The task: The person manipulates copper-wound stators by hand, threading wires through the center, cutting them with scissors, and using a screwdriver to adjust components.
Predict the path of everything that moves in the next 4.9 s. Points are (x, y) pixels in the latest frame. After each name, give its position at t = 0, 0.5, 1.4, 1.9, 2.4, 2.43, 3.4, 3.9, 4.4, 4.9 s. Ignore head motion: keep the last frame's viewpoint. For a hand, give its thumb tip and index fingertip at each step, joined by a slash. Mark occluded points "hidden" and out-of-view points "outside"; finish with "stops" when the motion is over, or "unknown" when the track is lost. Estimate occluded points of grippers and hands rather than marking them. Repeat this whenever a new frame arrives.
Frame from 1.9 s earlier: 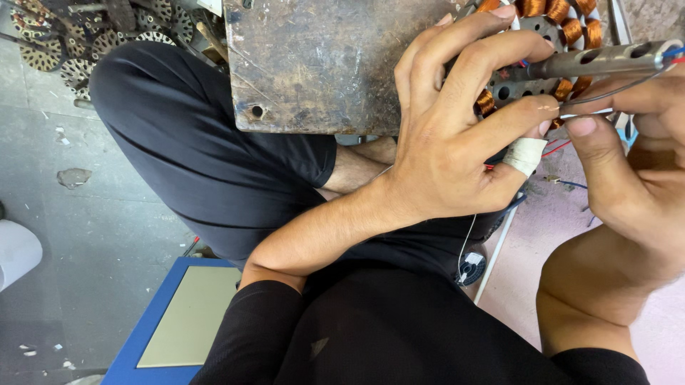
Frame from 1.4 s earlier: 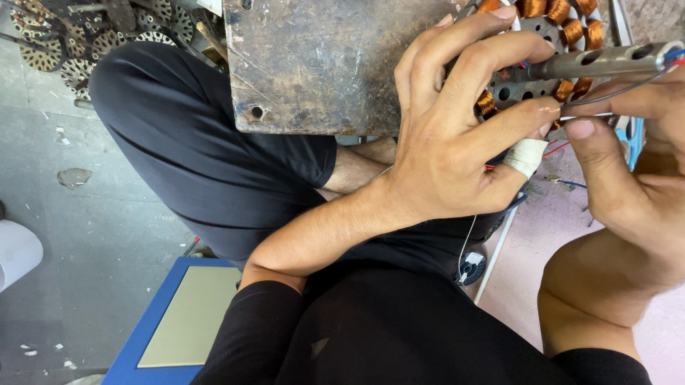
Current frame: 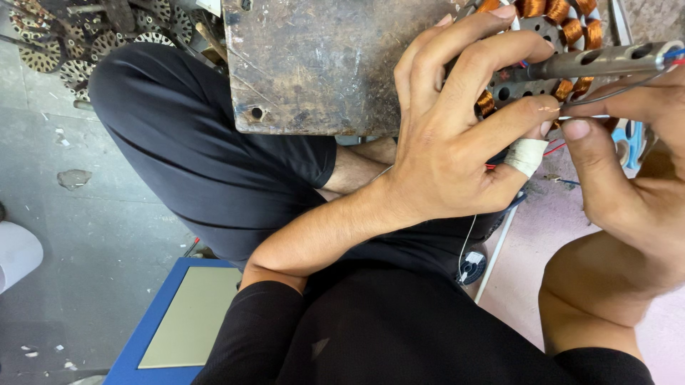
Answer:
right hand: (581, 137)/(585, 121) (581, 139)/(584, 123) (573, 138)/(583, 125) (575, 135)/(582, 125) (574, 131)/(581, 121) (574, 131)/(581, 121) (569, 136)/(578, 122) (573, 131)/(575, 115) (568, 125)/(575, 110) (568, 124)/(576, 103)

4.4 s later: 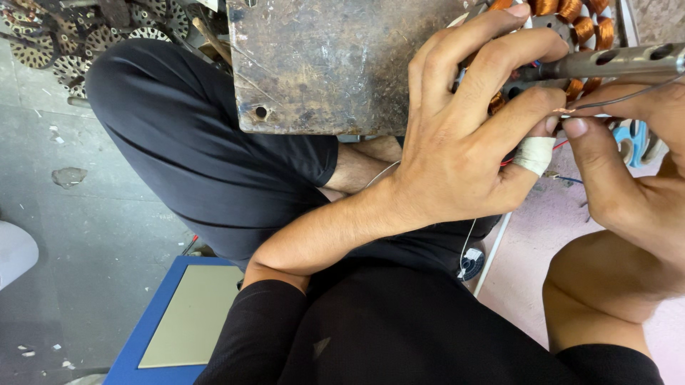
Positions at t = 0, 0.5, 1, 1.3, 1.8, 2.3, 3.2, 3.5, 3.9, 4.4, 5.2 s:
copper-wound stator with steel shaft: (542, 64) (541, 61) (543, 62) (544, 63) (545, 65) (545, 68) (538, 74) (535, 73) (531, 77) stops
thin white insulating sleeve: (585, 115) (585, 114) (580, 114) (580, 118) (587, 114) (578, 116) (564, 118) (562, 116) (555, 119) hidden hidden
left hand: (557, 119)/(557, 100) (542, 121)/(549, 101) (544, 121)/(552, 98) (558, 117)/(555, 98) (552, 122)/(562, 91) (537, 145)/(547, 97) (550, 127)/(557, 102) (541, 121)/(557, 100) (550, 117)/(552, 104) (536, 124)/(544, 102) (535, 124)/(546, 103)
right hand: (574, 124)/(581, 109) (574, 122)/(582, 101) (572, 118)/(579, 106) (572, 123)/(579, 110) (582, 124)/(592, 109) (575, 126)/(568, 116) (571, 129)/(574, 120) (573, 125)/(568, 115) (584, 129)/(569, 122) unknown

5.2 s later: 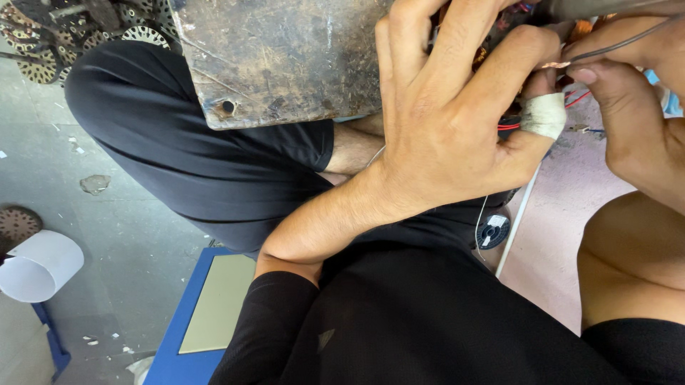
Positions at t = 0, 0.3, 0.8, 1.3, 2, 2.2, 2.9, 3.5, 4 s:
thin white insulating sleeve: hidden hidden hidden hidden (567, 66) (566, 66) (565, 67) (563, 69) (582, 68)
left hand: (538, 77)/(547, 50) (532, 82)/(544, 52) (536, 75)/(548, 41) (544, 74)/(546, 48) (541, 75)/(546, 49) (541, 74)/(545, 52) (539, 81)/(543, 49) (532, 94)/(544, 47) (525, 113)/(535, 65)

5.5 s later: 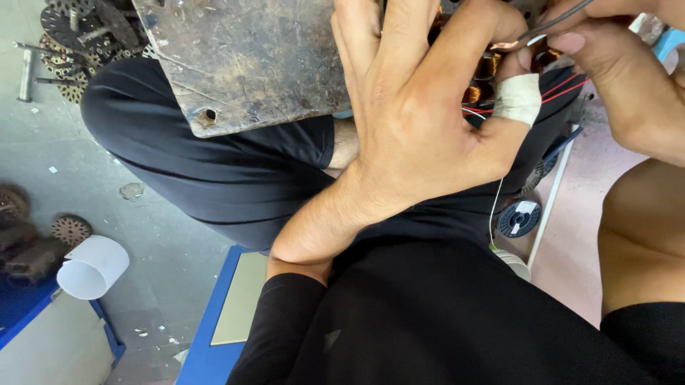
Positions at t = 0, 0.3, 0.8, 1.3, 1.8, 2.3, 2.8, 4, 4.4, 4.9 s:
copper-wound stator with steel shaft: (495, 21) (492, 22) (492, 22) (489, 19) (492, 31) (486, 42) (483, 33) (482, 32) (480, 25) (482, 25)
thin white insulating sleeve: (538, 38) (542, 41) (543, 42) (541, 43) (548, 41) (557, 40) (567, 39) (567, 40) (558, 38) (553, 43)
left hand: (511, 61)/(505, 46) (499, 70)/(499, 42) (493, 71)/(502, 21) (495, 70)/(496, 19) (477, 105)/(482, 31) (473, 116)/(478, 29) (482, 108)/(488, 59) (498, 87)/(505, 31) (501, 79)/(511, 6) (508, 74)/(509, 2)
right hand: (564, 37)/(540, 52) (570, 39)/(549, 59) (567, 39)/(543, 62) (553, 44)/(538, 68) (542, 64)/(529, 57) (542, 45)/(528, 41) (564, 55)/(557, 44) (564, 57)/(559, 40) (564, 43)/(545, 42) (568, 51)/(543, 43)

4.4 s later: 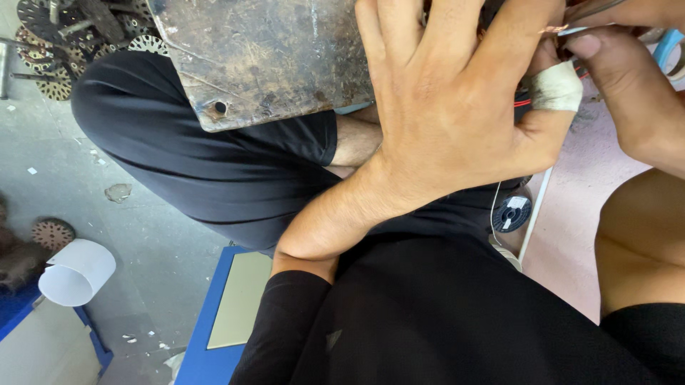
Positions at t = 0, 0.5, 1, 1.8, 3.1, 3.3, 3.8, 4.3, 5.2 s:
copper-wound stator with steel shaft: (514, 13) (516, 12) (516, 10) (513, 4) outside outside (522, 2) stops
thin white insulating sleeve: (574, 30) (571, 34) (571, 33) (594, 25) (586, 27) (588, 26) (575, 32) (570, 40) (574, 33)
left hand: (530, 68)/outside (539, 63)/outside (546, 53)/outside (550, 41)/(548, 3) (542, 37)/(548, 6) (549, 45)/(538, 22) (543, 74)/(540, 27) (554, 71)/(538, 27) (546, 74)/(536, 22)
right hand: (581, 35)/(559, 34) (588, 42)/(561, 35) (590, 36)/(563, 31) (580, 41)/(558, 45) (581, 38)/(555, 44) (584, 40)/(565, 35) (578, 45)/(557, 33) (580, 59)/(553, 56) (589, 56)/(560, 55)

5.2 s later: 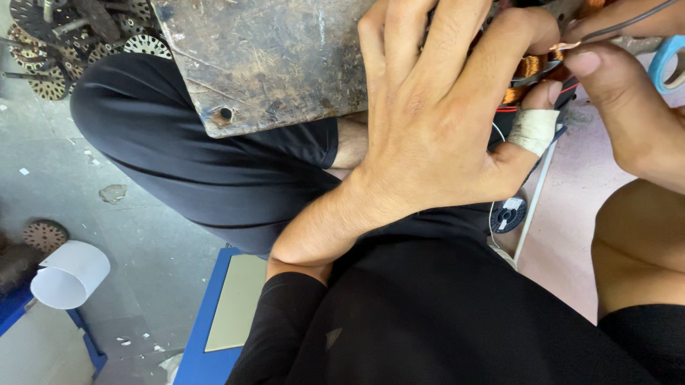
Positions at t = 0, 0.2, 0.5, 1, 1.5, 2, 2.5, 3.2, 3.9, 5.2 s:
copper-wound stator with steel shaft: (527, 24) (525, 25) (524, 25) (521, 26) (520, 27) (519, 29) stops
thin white insulating sleeve: (574, 45) (580, 43) (590, 41) (606, 38) (579, 42) (578, 43) (584, 42) (601, 40) (596, 41) (577, 45)
left hand: (551, 90)/(543, 42) (550, 86)/(547, 39) (547, 87)/(545, 42) (543, 87)/(537, 50) (540, 89)/(537, 45) (543, 89)/(533, 51) (534, 93)/(531, 43) (540, 95)/(533, 51) (533, 97)/(529, 49) (532, 91)/(535, 40)
right hand: (588, 68)/(559, 65) (577, 48)/(554, 55) (582, 54)/(567, 54) (579, 53)/(557, 62) (579, 47)/(568, 53) (588, 50)/(565, 51) (582, 56)/(565, 55) (590, 58)/(582, 60) (574, 57)/(562, 59) (593, 63)/(577, 62)

